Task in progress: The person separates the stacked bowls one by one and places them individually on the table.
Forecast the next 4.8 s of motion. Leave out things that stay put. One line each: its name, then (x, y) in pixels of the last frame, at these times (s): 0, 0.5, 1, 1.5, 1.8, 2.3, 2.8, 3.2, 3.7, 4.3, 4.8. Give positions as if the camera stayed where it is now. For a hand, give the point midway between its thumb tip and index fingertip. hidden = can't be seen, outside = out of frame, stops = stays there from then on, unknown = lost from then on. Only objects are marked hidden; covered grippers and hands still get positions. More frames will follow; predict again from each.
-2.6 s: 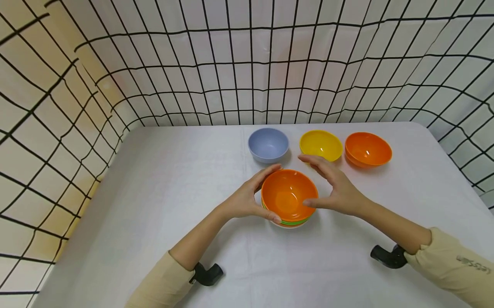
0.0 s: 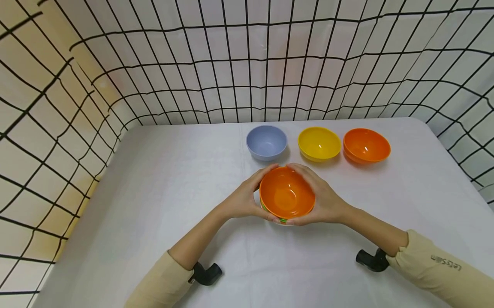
orange plastic bowl: (287, 193) (288, 192) (298, 182) (306, 178) (313, 175) (334, 166) (348, 166) (361, 158) (391, 144) (410, 139) (421, 138)
right hand: (290, 192) (292, 191) (300, 182) (308, 179) (315, 175) (335, 168) (348, 166) (362, 157) (393, 142) (414, 135) (428, 135)

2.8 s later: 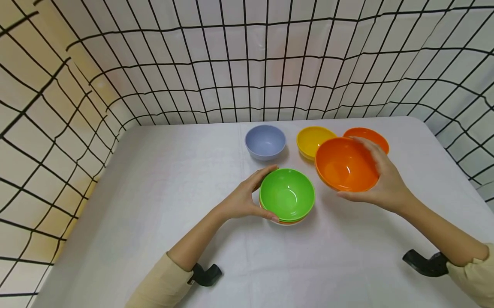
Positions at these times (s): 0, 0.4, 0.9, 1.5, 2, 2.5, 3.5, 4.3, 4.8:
orange plastic bowl: (347, 165) (360, 157) (390, 143) (408, 137) (418, 137) (414, 140) (414, 145) stops
right hand: (348, 165) (361, 156) (392, 141) (413, 134) (426, 134) (421, 139) (421, 143) (433, 132) (412, 130)

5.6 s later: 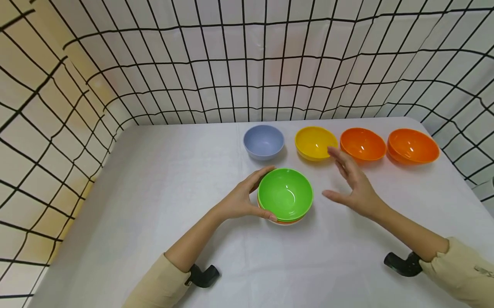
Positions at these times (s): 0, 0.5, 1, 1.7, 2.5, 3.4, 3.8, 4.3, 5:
green plastic bowl: (286, 194) (286, 194) (285, 194) (285, 194) (297, 180) (332, 169) (342, 175) (336, 188) (334, 188)
right hand: (329, 169) (298, 191) (291, 195) (290, 194) (303, 180) (337, 170) (347, 174) (341, 185) (339, 187)

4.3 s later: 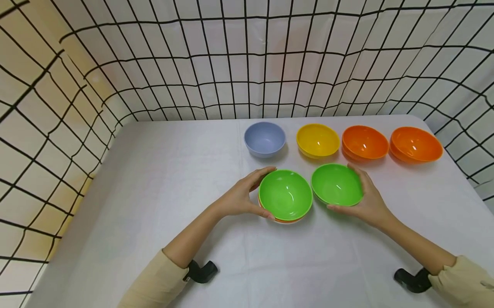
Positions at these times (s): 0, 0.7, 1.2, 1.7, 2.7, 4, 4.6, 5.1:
right hand: (343, 183) (340, 185) (341, 183) (342, 177) (314, 185) (286, 193) stops

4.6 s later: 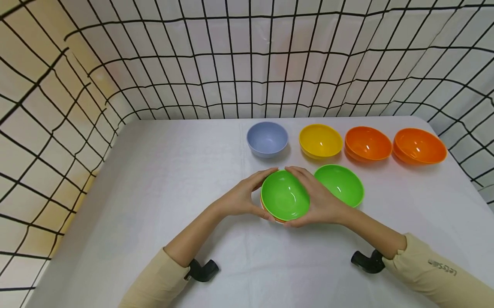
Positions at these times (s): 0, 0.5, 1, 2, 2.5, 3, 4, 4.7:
green plastic bowl: (286, 195) (286, 195) (287, 196) (304, 188) (330, 185) (356, 178) (397, 177) (391, 183)
right hand: (288, 195) (287, 195) (288, 196) (305, 187) (330, 183) (357, 176) (400, 174) (394, 180)

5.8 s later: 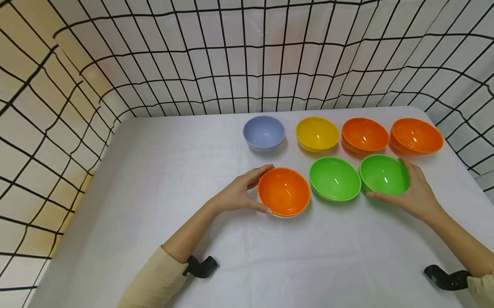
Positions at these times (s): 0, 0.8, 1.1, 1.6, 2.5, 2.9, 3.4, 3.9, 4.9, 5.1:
right hand: (389, 174) (398, 166) (395, 164) (366, 168) (303, 184) (295, 184) (287, 190) (284, 191) (287, 189) (288, 187)

